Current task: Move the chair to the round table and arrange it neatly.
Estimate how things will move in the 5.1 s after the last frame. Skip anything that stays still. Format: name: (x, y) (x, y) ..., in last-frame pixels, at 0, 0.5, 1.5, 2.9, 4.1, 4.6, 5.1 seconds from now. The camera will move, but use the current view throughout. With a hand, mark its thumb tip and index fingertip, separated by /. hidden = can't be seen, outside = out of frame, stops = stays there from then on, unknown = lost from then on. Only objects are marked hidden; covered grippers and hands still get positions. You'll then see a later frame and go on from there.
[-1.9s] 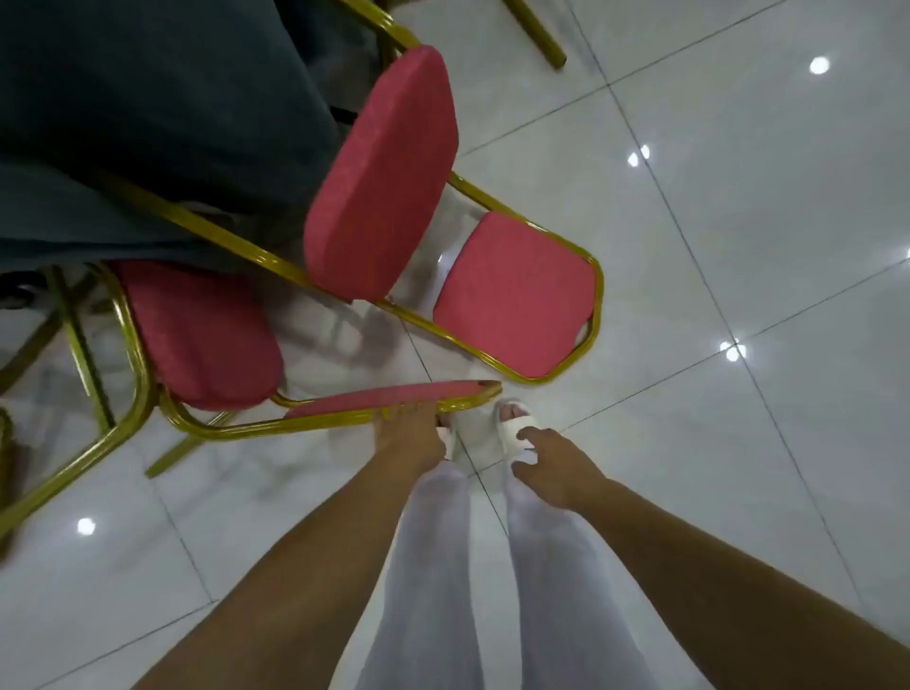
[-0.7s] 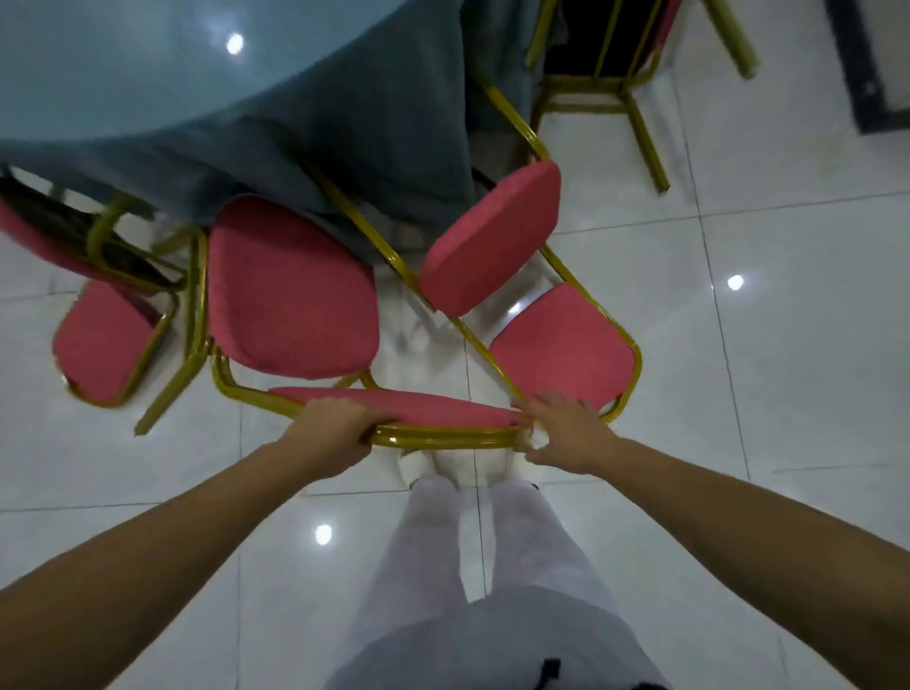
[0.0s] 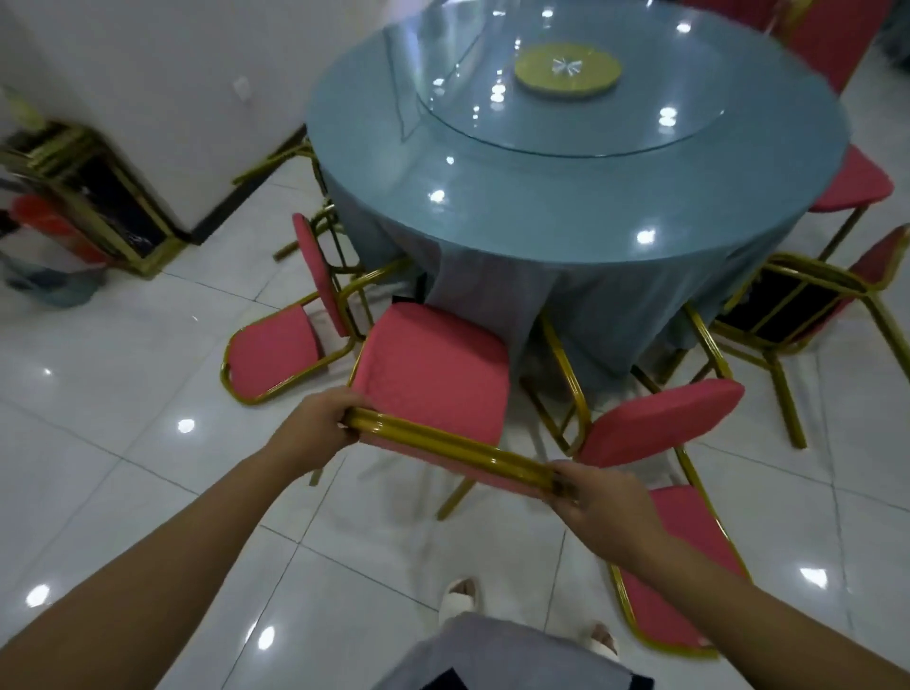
red padded chair with gold frame: (661, 441) (661, 441) (661, 441) (632, 473) (799, 473) (613, 368) (613, 368)
left hand: (352, 441)/(378, 418) (359, 434)/(362, 391) (752, 636)/(727, 606) (634, 603)/(627, 603) (842, 589)/(851, 603) outside outside
right hand: (541, 490)/(545, 482) (415, 458)/(409, 434) outside (729, 573)/(734, 574) outside outside outside

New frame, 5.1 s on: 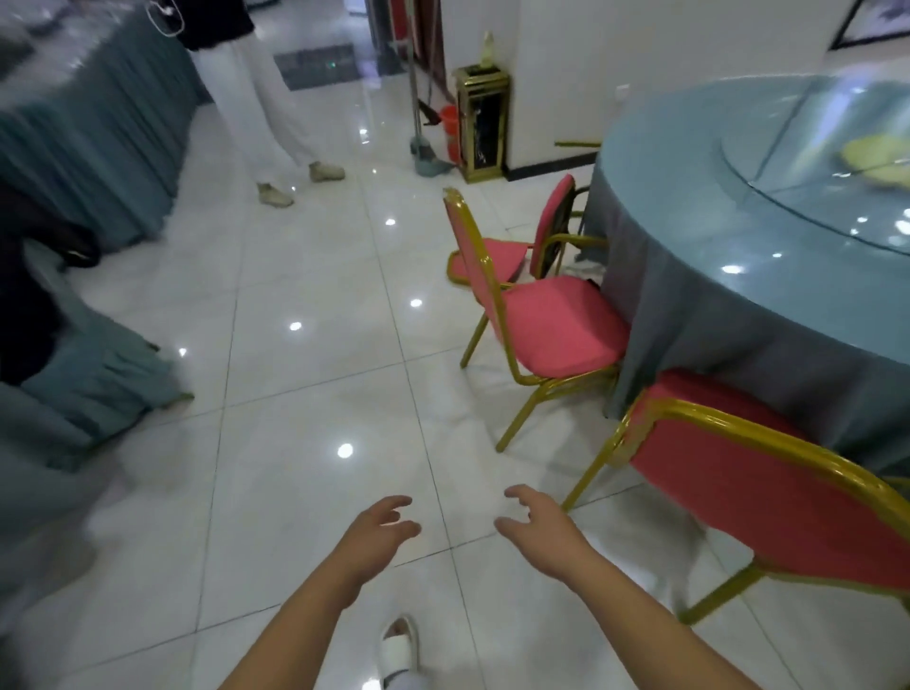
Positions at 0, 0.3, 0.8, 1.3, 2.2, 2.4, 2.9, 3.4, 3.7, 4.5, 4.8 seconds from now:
red padded chair with gold frame: (540, 242) (540, 242) (540, 242) (540, 242) (540, 242) (540, 242) (540, 242) (540, 242) (525, 246) (497, 196) (474, 150)
left hand: (418, 525)/(416, 500) (338, 436)/(341, 418) (346, 313)/(349, 302) (332, 218)/(333, 213) (408, 128)/(413, 131) (415, 123)/(421, 127) (444, 132)/(449, 139) (461, 190)/(464, 194) (475, 227)/(480, 229) (448, 179)/(454, 184) (435, 132)/(437, 136)
right hand: (497, 516)/(504, 491) (411, 447)/(428, 422) (394, 322)/(406, 313) (379, 216)/(387, 216) (448, 152)/(459, 158) (455, 143)/(464, 152) (453, 155)/(462, 168) (453, 207)/(454, 222) (463, 252)/(457, 269) (431, 209)/(425, 219) (407, 164)/(405, 175)

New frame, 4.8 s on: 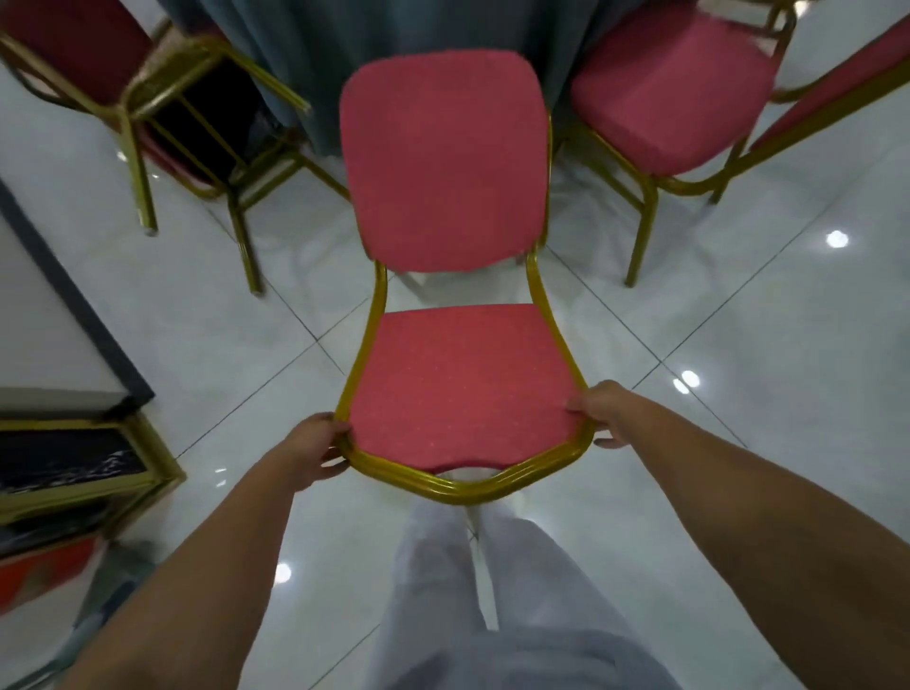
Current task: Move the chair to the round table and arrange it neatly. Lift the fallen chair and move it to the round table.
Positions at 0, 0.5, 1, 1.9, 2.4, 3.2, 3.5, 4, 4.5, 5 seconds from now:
red padded chair with gold frame: (452, 249) (469, 239) (477, 210) (480, 228) stops
red padded chair with gold frame: (185, 114) (185, 114) (185, 114) (185, 114) (185, 114) (185, 114) (185, 114) (214, 159) (251, 195) (240, 177)
left hand: (347, 427)/(351, 421) (350, 356)/(350, 360) (288, 381)/(295, 362) outside outside outside outside outside (14, 48)/(42, 41) outside
right hand: (559, 404)/(576, 403) (666, 324)/(666, 324) (515, 298)/(602, 256) outside outside outside outside outside (10, 56)/(38, 51) outside/(8, 28)

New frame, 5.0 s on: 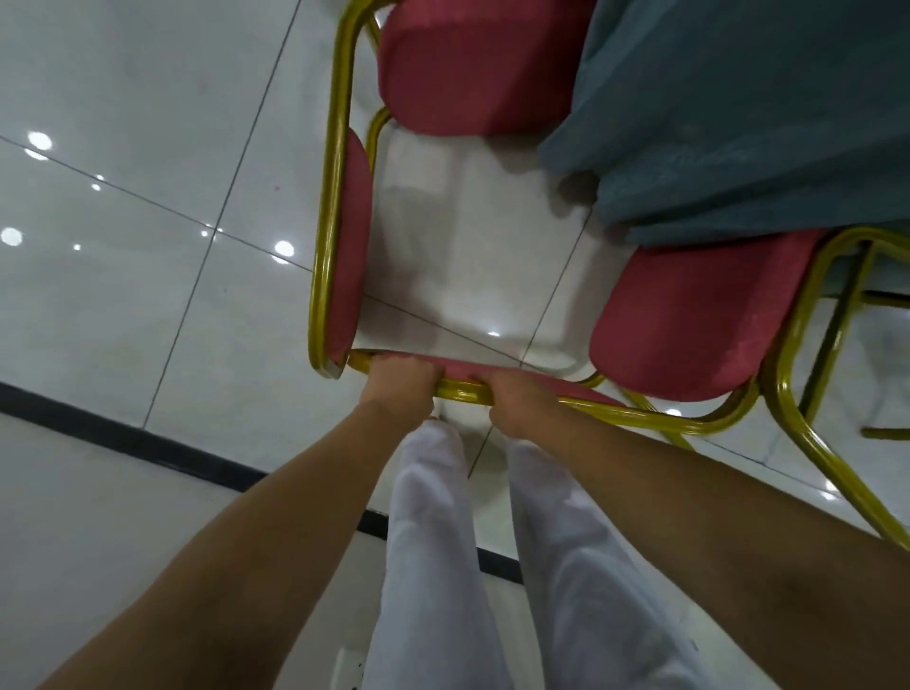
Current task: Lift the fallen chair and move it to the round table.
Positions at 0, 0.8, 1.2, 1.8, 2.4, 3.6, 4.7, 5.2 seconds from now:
red padded chair with gold frame: (661, 349) (782, 361) (887, 407) (902, 448) (805, 368) stops
red padded chair with gold frame: (424, 88) (424, 88) (424, 88) (424, 88) (424, 88) (424, 88) (427, 126) (413, 53)
left hand: (422, 385)/(435, 382) (437, 525)/(445, 495) outside outside outside (88, 279)/(199, 218) (318, 338)/(326, 336) (214, 347)/(247, 361)
right hand: (494, 408)/(466, 374) outside outside outside unknown

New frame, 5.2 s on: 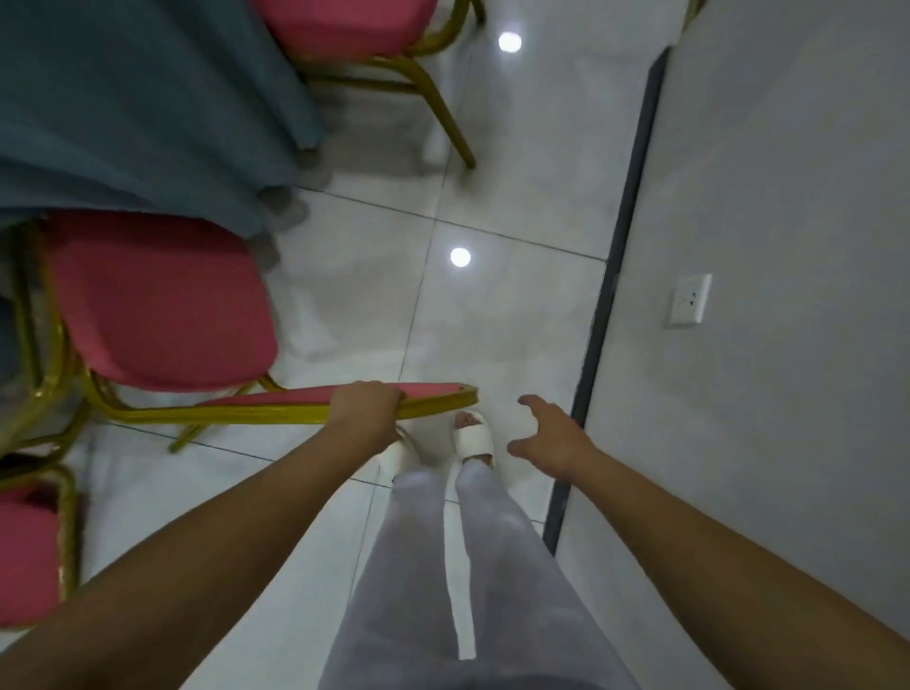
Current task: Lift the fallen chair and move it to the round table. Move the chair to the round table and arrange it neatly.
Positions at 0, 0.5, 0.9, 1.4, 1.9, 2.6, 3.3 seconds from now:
red padded chair with gold frame: (192, 334) (159, 378) (179, 362) (256, 259) stops
left hand: (385, 418)/(400, 403) (145, 570)/(203, 480) (102, 649)/(80, 623) outside outside outside outside
right hand: (506, 446)/(519, 398) (420, 403)/(393, 403) (210, 466)/(197, 482) outside outside outside outside

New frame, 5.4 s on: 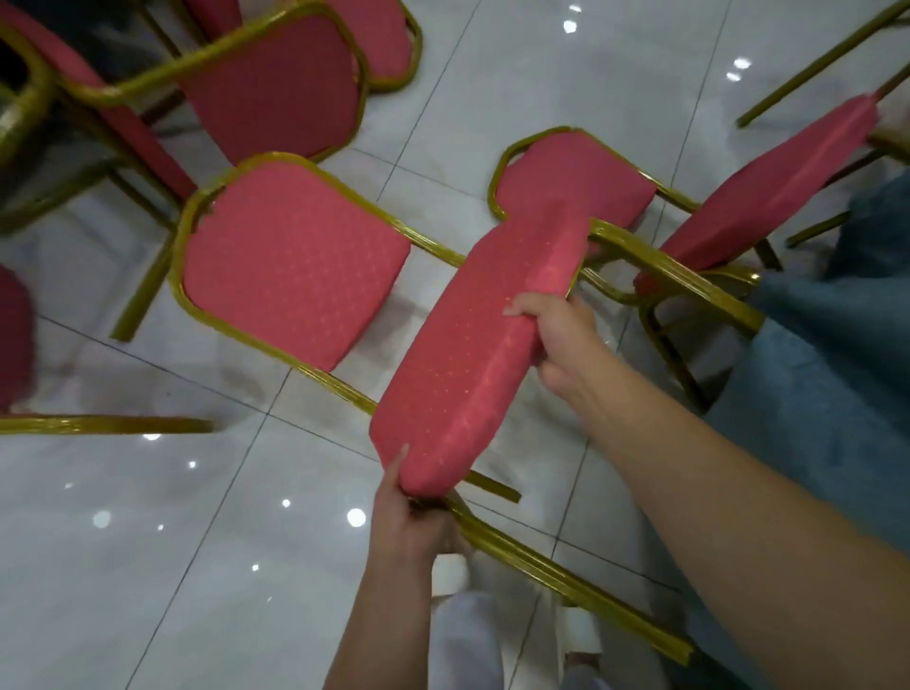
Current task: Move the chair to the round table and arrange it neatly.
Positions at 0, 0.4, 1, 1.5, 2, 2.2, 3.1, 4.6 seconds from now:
red padded chair with gold frame: (452, 341) (458, 313) (659, 437) stops
left hand: (430, 445)/(431, 444) (453, 445)/(440, 448) outside/(579, 665) outside outside outside outside outside
right hand: (502, 314)/(514, 286) (593, 360)/(587, 336) (858, 551)/(851, 514) unknown

